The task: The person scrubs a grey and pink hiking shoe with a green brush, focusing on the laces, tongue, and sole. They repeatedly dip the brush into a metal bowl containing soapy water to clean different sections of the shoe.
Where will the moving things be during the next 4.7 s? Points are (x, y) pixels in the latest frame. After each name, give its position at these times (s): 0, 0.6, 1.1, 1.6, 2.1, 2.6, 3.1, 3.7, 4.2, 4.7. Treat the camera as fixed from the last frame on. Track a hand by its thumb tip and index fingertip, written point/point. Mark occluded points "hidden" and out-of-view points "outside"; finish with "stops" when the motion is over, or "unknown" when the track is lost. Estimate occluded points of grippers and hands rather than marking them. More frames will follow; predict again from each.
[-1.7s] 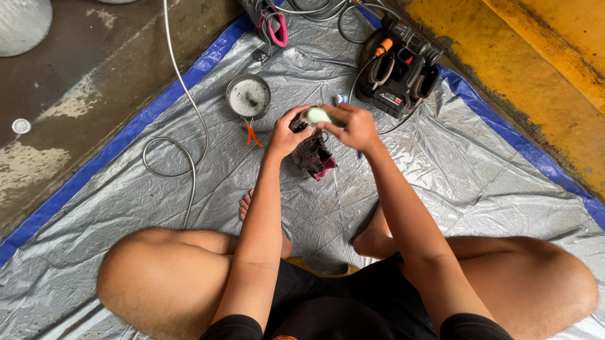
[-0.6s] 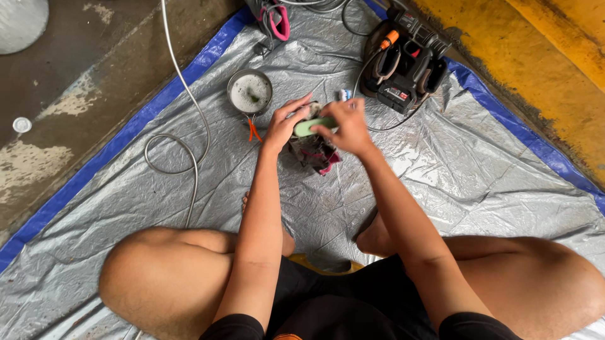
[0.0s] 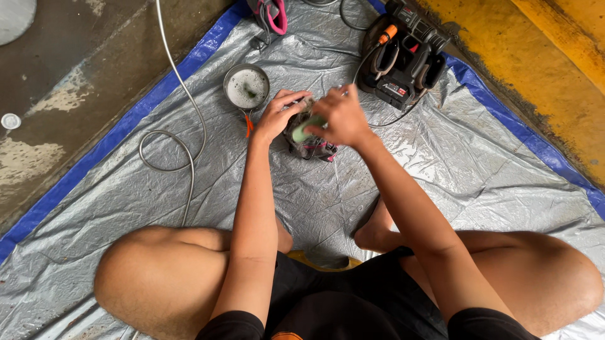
grey and pink hiking shoe: (308, 140) (306, 134) (301, 134) (299, 126) (298, 123) (304, 131) (301, 132) (297, 120) (304, 129) (303, 133)
green scrub brush: (310, 127) (312, 114) (303, 126) (303, 135) (303, 133) (314, 112) (307, 120) (295, 142) (316, 100) (304, 108)
left hand: (304, 104)/(308, 91) (304, 104)/(304, 95) (305, 103)/(303, 94) (303, 102)/(303, 93) (300, 102)/(299, 93) (300, 100)/(300, 91) (295, 101)/(295, 91) (293, 99)/(294, 91) (292, 97)/(294, 85) (283, 97)/(294, 88)
right hand: (303, 130)/(316, 115) (308, 118)/(326, 106) (297, 128)/(317, 119) (297, 136)/(316, 126) (296, 135)/(315, 124) (310, 112)/(330, 107) (300, 121)/(321, 112) (288, 140)/(308, 136) (311, 98)/(332, 97) (298, 108)/(320, 100)

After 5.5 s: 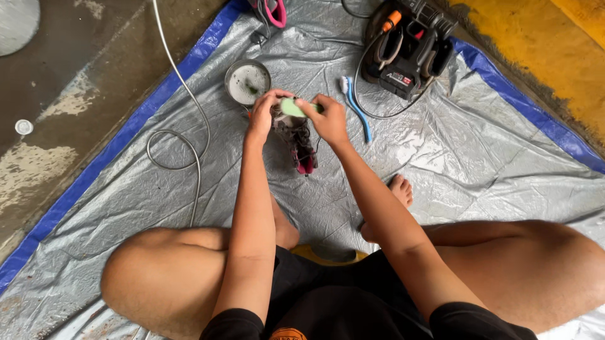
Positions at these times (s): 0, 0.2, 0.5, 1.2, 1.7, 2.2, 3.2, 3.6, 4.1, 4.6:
green scrub brush: (299, 109) (312, 110) (296, 111) (308, 121) (308, 116) (302, 120) (316, 121) (309, 124) (307, 121) (314, 113)
left hand: (278, 100)/(293, 94) (279, 104)/(295, 99) (280, 104)/(290, 102) (275, 106)/(282, 106) (277, 105)/(286, 103) (270, 98)/(286, 96) (270, 98)/(285, 95) (279, 99)/(290, 95) (276, 96)/(288, 96) (289, 98)/(296, 93)
right hand: (298, 103)/(310, 110) (311, 105)/(322, 117) (296, 105)/(309, 116) (312, 117)/(318, 133) (311, 112)/(316, 130) (304, 116)/(315, 132) (319, 118)/(320, 135) (310, 121)/(317, 135) (308, 118)/(319, 134) (313, 111)/(328, 121)

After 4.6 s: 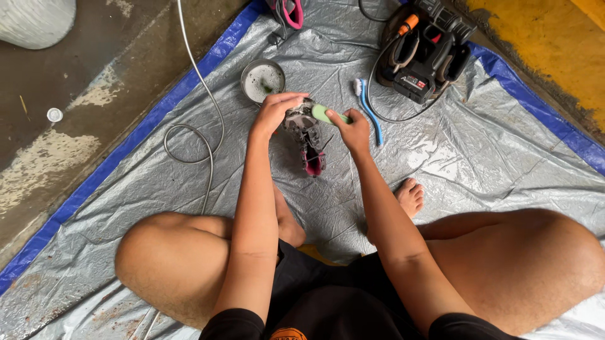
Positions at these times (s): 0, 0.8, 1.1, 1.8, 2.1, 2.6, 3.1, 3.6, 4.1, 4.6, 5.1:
green scrub brush: (327, 115) (329, 108) (331, 102) (321, 109) (326, 109) (320, 113) (319, 116) (331, 125) (317, 127) (321, 130) (321, 132)
left hand: (302, 99)/(309, 94) (310, 103)/(315, 96) (321, 121)/(318, 100) (318, 120)/(319, 97) (305, 115)/(310, 96) (302, 121)/(309, 100) (295, 119)/(303, 100) (289, 117)/(294, 100) (293, 119)/(292, 106) (297, 117)/(294, 106) (297, 113)/(293, 104)
right hand: (326, 113)/(341, 123) (328, 108)/(351, 107) (331, 102)/(350, 108) (321, 108)/(341, 109) (330, 109)/(338, 126) (322, 113)/(332, 128) (322, 117)/(332, 132) (334, 125)/(337, 141) (320, 125)/(325, 139) (324, 129)/(329, 143) (321, 133)/(327, 144)

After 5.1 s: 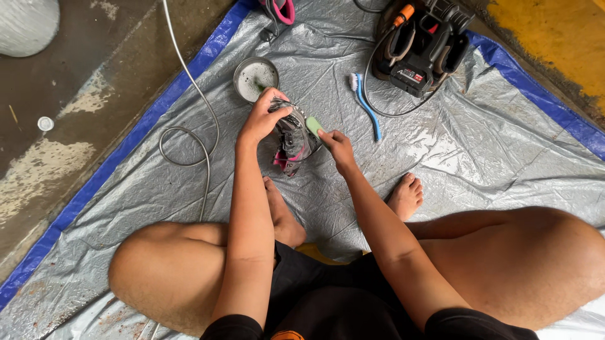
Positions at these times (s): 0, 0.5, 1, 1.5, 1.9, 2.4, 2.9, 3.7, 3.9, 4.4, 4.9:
grey and pink hiking shoe: (292, 137) (290, 137) (289, 136) (285, 135) (278, 134) (277, 135) (275, 135) (288, 130) (289, 133) (298, 131) (300, 133)
green scrub brush: (317, 129) (314, 137) (316, 140) (312, 137) (304, 134) (300, 137) (289, 123) (304, 95) (298, 111) (313, 104) (320, 112)
left hand: (291, 112)/(287, 102) (288, 111)/(282, 102) (288, 109)/(282, 102) (286, 109)/(266, 80) (280, 113)/(251, 91) (279, 110)/(253, 91) (268, 99)/(258, 92) (282, 99)/(290, 90) (300, 129)/(290, 92) (298, 141)/(300, 102) (295, 147)/(304, 106)
right hand: (317, 130)/(324, 141) (316, 138)/(322, 148) (315, 141)/(320, 153) (314, 139)/(320, 150) (305, 137)/(311, 144) (300, 139)/(306, 148) (289, 125)/(294, 133) (311, 96)/(313, 111) (298, 107)/(313, 118) (311, 98)/(329, 106) (319, 105)/(335, 124)

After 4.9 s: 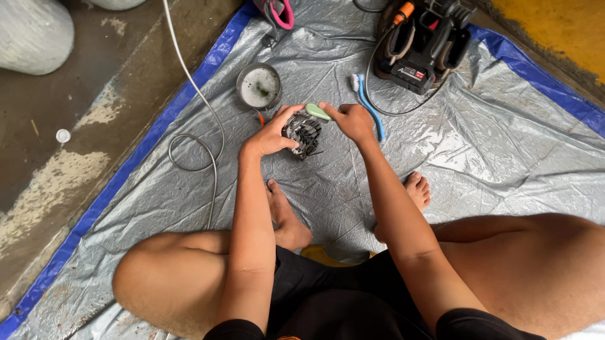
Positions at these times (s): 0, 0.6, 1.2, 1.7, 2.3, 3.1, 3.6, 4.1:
grey and pink hiking shoe: (302, 134) (296, 136) (279, 135) (273, 133) (276, 134) (274, 133) (281, 133) (276, 134)
green scrub brush: (320, 112) (303, 117) (289, 130) (291, 140) (299, 145) (283, 142) (273, 150) (292, 145)
left hand: (297, 148)/(304, 107) (293, 136)/(295, 111) (273, 141)/(274, 115) (265, 145)/(265, 121) (263, 147)/(262, 123) (262, 150)/(262, 126) (263, 156)/(264, 136) (262, 154)/(262, 131)
right hand: (319, 105)/(336, 123) (306, 110)/(314, 129) (293, 127)/(305, 138) (294, 137)/(305, 146) (300, 145)/(309, 154) (284, 142)/(293, 146) (272, 150)/(285, 152) (292, 144)/(302, 150)

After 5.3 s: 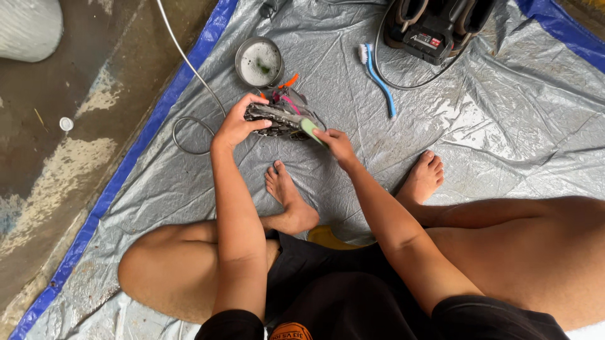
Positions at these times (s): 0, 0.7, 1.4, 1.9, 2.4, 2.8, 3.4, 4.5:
grey and pink hiking shoe: (283, 116) (297, 116) (313, 118) (312, 116) (314, 112) (317, 119) (315, 121) (308, 139)
green scrub brush: (313, 131) (318, 101) (321, 94) (320, 93) (351, 67) (348, 80) (297, 55) (304, 115)
left hand: (272, 126)/(268, 101) (291, 95)/(295, 87) (313, 82)/(325, 76) (314, 79)/(327, 74) (328, 102)/(325, 78) (303, 79)/(299, 69) (282, 83)/(289, 76) (302, 94)/(310, 96)
right hand: (313, 131)/(323, 141) (316, 103)/(327, 110) (318, 96)/(337, 87) (318, 93)/(333, 82) (356, 70)/(352, 83) (355, 68)/(331, 81) (302, 64)/(303, 47) (298, 116)/(319, 104)

